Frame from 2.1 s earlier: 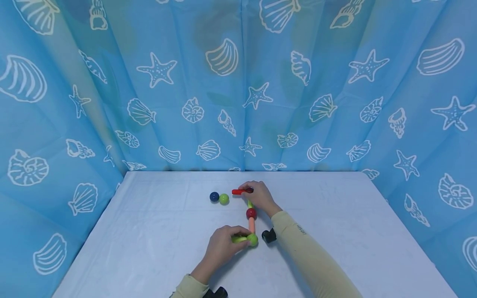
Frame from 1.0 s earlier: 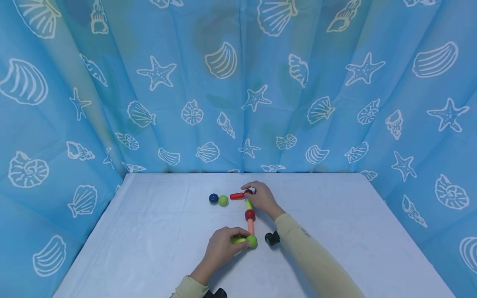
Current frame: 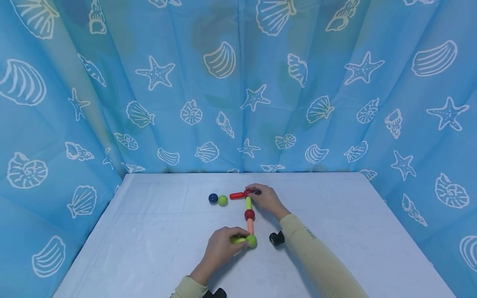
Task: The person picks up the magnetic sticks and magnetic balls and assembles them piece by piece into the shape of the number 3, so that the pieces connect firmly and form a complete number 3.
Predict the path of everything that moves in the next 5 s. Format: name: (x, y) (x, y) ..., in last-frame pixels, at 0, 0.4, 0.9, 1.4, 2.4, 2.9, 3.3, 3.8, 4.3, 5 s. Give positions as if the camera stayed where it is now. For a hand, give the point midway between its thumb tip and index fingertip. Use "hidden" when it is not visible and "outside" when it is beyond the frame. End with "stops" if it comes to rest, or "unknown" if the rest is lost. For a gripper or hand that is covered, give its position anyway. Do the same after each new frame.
left hand: (253, 236) (253, 236) (254, 236) (253, 236) (236, 215) (228, 206) (230, 200) (230, 196) (229, 195) (229, 191)

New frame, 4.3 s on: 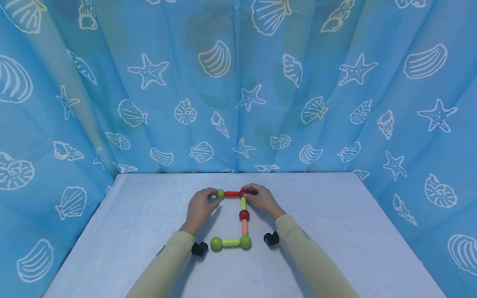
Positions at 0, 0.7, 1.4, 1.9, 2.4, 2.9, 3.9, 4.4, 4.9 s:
right hand: (246, 190) (246, 191) (247, 191) (247, 191) (246, 191) (248, 190) (254, 196) (262, 199) (269, 205)

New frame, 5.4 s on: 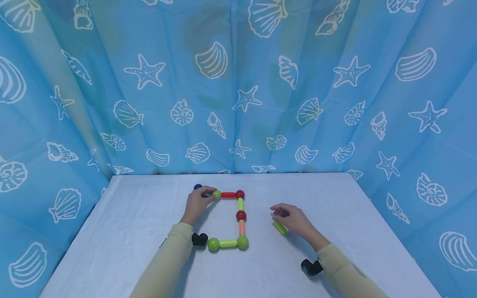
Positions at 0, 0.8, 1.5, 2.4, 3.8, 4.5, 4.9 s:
lime green magnetic stick: (280, 228) (280, 226) (278, 225) (277, 225) (271, 218) (263, 216) (255, 214)
right hand: (274, 211) (281, 222) (281, 222) (281, 222) (274, 216) (265, 213) (258, 211)

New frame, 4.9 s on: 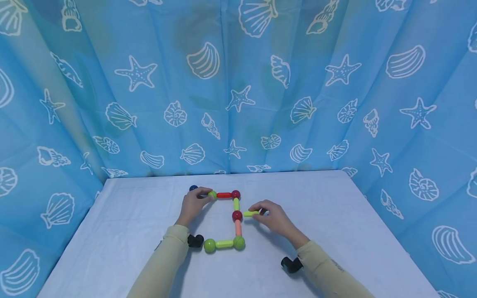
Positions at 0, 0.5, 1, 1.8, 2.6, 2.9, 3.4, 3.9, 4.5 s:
lime green magnetic stick: (251, 214) (242, 212) (234, 210) (225, 212) (224, 216) stops
right hand: (254, 211) (245, 209) (237, 208) (228, 210) (228, 213) (228, 213) (229, 212) (234, 210) (239, 211)

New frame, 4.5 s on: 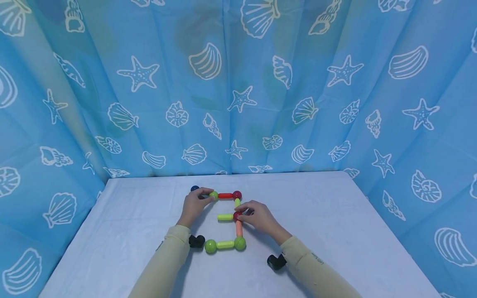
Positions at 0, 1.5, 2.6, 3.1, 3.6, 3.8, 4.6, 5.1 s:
dark blue magnetic ball: (195, 189) (195, 190) (195, 191) (197, 193) (200, 196) (201, 198) (203, 205) (205, 210)
left hand: (218, 192) (201, 188) (202, 188) (204, 190) (206, 193) (207, 194) (210, 201) (212, 205)

